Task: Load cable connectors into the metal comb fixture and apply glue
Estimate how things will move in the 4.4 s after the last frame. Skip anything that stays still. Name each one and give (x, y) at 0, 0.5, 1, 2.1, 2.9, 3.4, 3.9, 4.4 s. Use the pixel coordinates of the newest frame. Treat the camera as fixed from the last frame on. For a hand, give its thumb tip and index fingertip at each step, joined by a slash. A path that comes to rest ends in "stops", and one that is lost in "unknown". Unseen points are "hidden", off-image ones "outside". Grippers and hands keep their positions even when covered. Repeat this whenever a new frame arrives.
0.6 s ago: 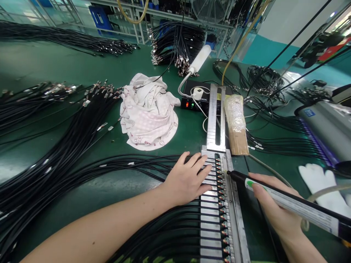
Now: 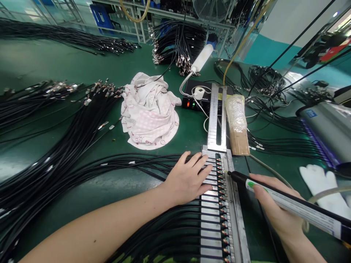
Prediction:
black glue dispenser syringe with white label: (290, 204) (292, 200) (283, 199) (292, 213) (291, 213) (293, 213) (291, 212) (303, 218)
right hand: (253, 182)/(249, 176) (258, 180)/(254, 172) (250, 178)/(247, 171) (256, 190)/(252, 183) (254, 190)/(251, 182) (255, 191)/(251, 183) (256, 191)/(252, 183) (266, 195)/(263, 186)

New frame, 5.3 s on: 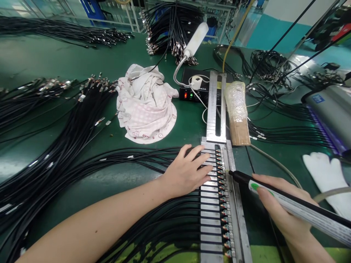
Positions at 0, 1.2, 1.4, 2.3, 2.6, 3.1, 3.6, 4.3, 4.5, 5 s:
black glue dispenser syringe with white label: (294, 207) (295, 206) (296, 207) (301, 213) (300, 212) (299, 212) (300, 213) (299, 213) (299, 213) (295, 207)
right hand: (256, 184)/(253, 177) (257, 184)/(254, 177) (258, 185)/(254, 178) (260, 190)/(256, 183) (259, 188)/(255, 182) (258, 187)/(254, 181) (259, 189)/(256, 182) (259, 190)/(255, 183) (260, 190)/(256, 183) (258, 185)/(254, 179)

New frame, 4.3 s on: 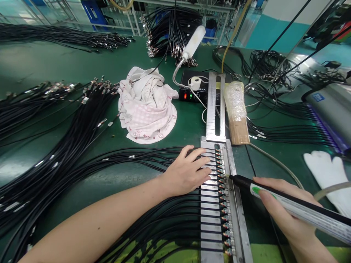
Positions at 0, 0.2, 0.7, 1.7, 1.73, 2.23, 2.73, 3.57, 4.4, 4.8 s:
black glue dispenser syringe with white label: (297, 210) (297, 210) (293, 204) (313, 218) (314, 219) (302, 217) (302, 218) (302, 218) (308, 226) (310, 230)
left hand: (209, 176)/(209, 172) (210, 176)/(208, 172) (209, 175)/(208, 172) (210, 177)/(208, 172) (210, 177)/(207, 172) (214, 184)/(206, 178) (213, 182)/(206, 177) (212, 180)/(206, 177) (215, 188)/(206, 182) (215, 187)/(205, 184)

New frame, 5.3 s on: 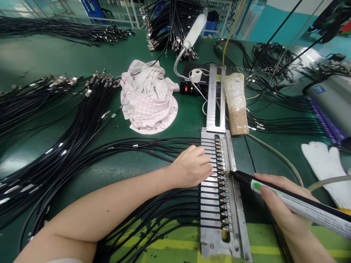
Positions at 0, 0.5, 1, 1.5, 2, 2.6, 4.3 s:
black glue dispenser syringe with white label: (298, 204) (297, 204) (297, 205) (304, 210) (302, 211) (300, 211) (309, 222)
right hand: (259, 183)/(255, 177) (260, 185)/(256, 178) (259, 185)/(255, 178) (266, 189)/(263, 180) (261, 188)/(257, 181) (260, 189)/(258, 182) (271, 201)/(269, 192)

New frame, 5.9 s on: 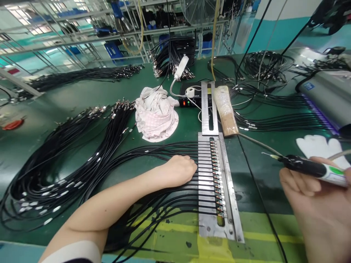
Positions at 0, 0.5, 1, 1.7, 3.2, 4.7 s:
black glue dispenser syringe with white label: (330, 174) (264, 168) (258, 169) (261, 169) (303, 166) (275, 179)
left hand: (192, 172)/(189, 173) (196, 171)/(193, 173) (197, 172)/(194, 174) (193, 171)/(195, 174) (204, 183)/(209, 172) (202, 174)/(204, 174)
right hand: (337, 160)/(311, 163) (254, 156)/(241, 157) (249, 158)/(237, 159) (251, 158)/(240, 160) (287, 154)/(275, 156) (250, 171)/(246, 167)

